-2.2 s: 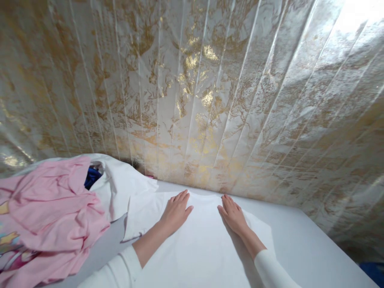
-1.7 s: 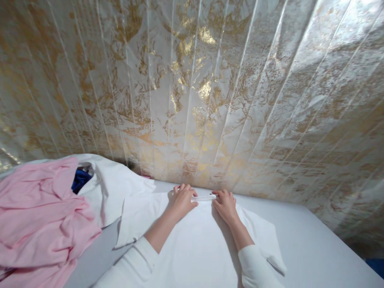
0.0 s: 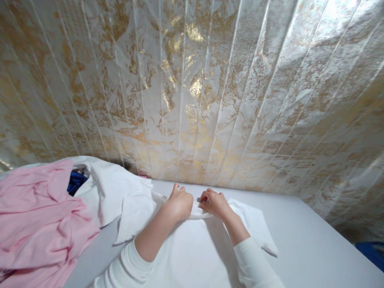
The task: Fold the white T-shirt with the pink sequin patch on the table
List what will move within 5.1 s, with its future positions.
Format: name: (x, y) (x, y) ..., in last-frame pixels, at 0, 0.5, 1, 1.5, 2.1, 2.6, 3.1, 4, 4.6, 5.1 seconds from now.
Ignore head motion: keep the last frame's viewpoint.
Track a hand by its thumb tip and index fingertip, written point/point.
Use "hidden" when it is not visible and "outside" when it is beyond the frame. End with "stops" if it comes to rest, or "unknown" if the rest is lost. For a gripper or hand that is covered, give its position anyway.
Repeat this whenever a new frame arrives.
left hand: (189, 212)/(187, 215) (187, 190)/(190, 192) (198, 203)/(203, 200) (194, 206)/(200, 198) (175, 217)/(176, 202) (173, 269)/(178, 236) (143, 280)/(155, 246) outside/(150, 279) outside outside
right hand: (202, 204)/(201, 203) (218, 194)/(216, 193) (223, 195)/(218, 191) (219, 199)/(221, 190) (235, 234)/(238, 216) outside/(225, 256) outside/(242, 259) outside/(235, 264) outside/(234, 284) outside/(260, 275)

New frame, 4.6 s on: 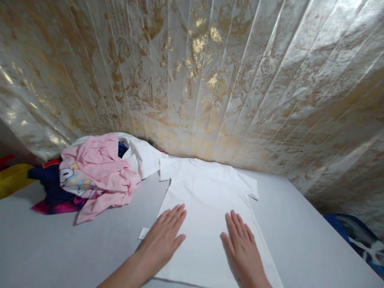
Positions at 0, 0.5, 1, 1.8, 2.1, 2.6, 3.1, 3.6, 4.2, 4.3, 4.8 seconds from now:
left hand: (184, 233)/(190, 212) (185, 234)/(191, 212) (193, 249)/(199, 240) (209, 257)/(210, 242) (197, 232)/(205, 225) (203, 221)/(203, 200) (202, 189)/(204, 178) (192, 170)/(191, 163) (191, 169)/(190, 162) (191, 169)/(191, 162) (185, 206)/(188, 191)
right hand: (223, 234)/(226, 215) (241, 229)/(243, 214) (239, 230)/(233, 221) (223, 238)/(212, 229) (206, 212)/(204, 195) (204, 188)/(203, 178) (209, 183)/(209, 175) (229, 173)/(231, 168) (231, 196)/(235, 187) (231, 197)/(235, 187) (206, 221)/(207, 200)

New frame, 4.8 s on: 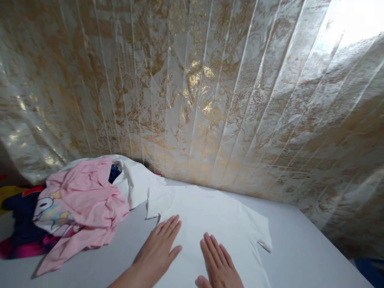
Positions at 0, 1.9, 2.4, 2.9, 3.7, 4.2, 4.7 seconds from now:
white T-shirt: (203, 244) (209, 241) (207, 246) (211, 245) (212, 247) (210, 245) (211, 249)
right hand: (204, 269)/(205, 238) (180, 188)/(182, 188) (196, 192)/(196, 193) (206, 200)/(206, 197) (205, 198)/(204, 197) (204, 200)/(202, 198) (206, 204)/(203, 204)

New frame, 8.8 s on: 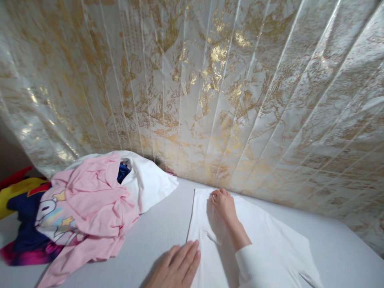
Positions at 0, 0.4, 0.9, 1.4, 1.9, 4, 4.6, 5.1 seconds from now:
left hand: (193, 273)/(202, 246) (204, 255)/(201, 221) (202, 222)/(202, 206) (202, 208)/(205, 195) (206, 226)/(209, 209) (187, 276)/(198, 251) (211, 219)/(206, 200) (202, 211)/(205, 199)
right hand: (213, 198)/(212, 196) (225, 202)/(224, 202) (226, 206)/(224, 205) (225, 208)/(222, 203) (225, 205)/(222, 203) (206, 200)/(207, 195) (224, 205)/(223, 205) (222, 213)/(225, 203)

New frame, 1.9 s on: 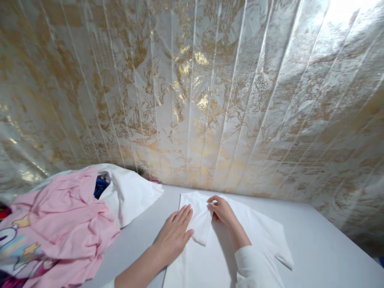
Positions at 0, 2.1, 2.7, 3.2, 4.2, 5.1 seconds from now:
white T-shirt: (217, 253) (222, 257) (222, 252) (221, 253) (218, 264) (218, 264)
left hand: (191, 230)/(194, 212) (171, 284)/(182, 255) (196, 221)/(191, 204) (187, 215)/(190, 203) (189, 219)/(190, 204) outside
right hand: (210, 206)/(207, 204) (191, 203)/(192, 199) (208, 205)/(207, 206) (206, 214)/(209, 204) (196, 220)/(198, 206) (173, 228)/(178, 209)

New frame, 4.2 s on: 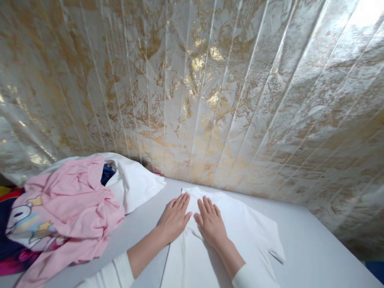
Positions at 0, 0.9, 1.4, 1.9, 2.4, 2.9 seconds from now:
white T-shirt: (216, 248) (216, 248) (216, 248) (216, 248) (216, 248) (208, 250)
left hand: (190, 212)/(191, 197) outside unknown
right hand: (197, 213)/(199, 201) (175, 219)/(179, 202) (170, 209)/(179, 194) (244, 209)/(248, 201) (262, 214)/(260, 214) (214, 194)/(216, 193)

